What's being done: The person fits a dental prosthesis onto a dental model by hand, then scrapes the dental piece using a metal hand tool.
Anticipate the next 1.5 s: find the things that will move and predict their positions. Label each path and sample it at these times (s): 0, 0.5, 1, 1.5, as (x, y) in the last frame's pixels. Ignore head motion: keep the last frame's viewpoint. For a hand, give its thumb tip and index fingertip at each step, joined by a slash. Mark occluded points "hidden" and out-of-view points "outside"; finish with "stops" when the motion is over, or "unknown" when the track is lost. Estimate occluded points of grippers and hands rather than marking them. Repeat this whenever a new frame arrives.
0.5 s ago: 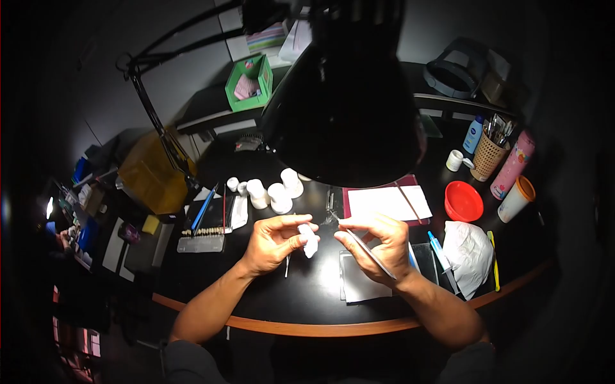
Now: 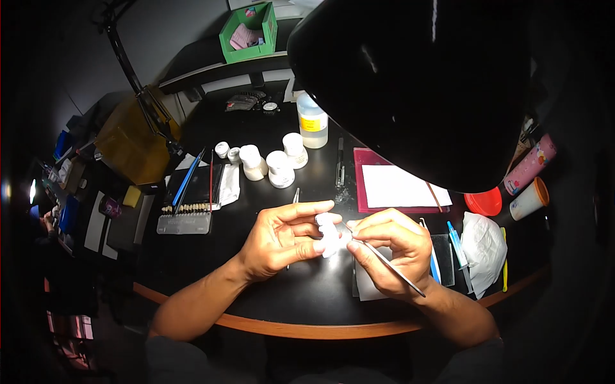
metal scraping hand tool: (385, 262) (378, 275) (381, 276) (385, 272)
left hand: (319, 246)/(328, 203) (331, 264)/(333, 211) (333, 264)/(337, 209) (325, 266)/(339, 213)
right hand: (350, 244)/(352, 234) (350, 258)/(351, 255) stops

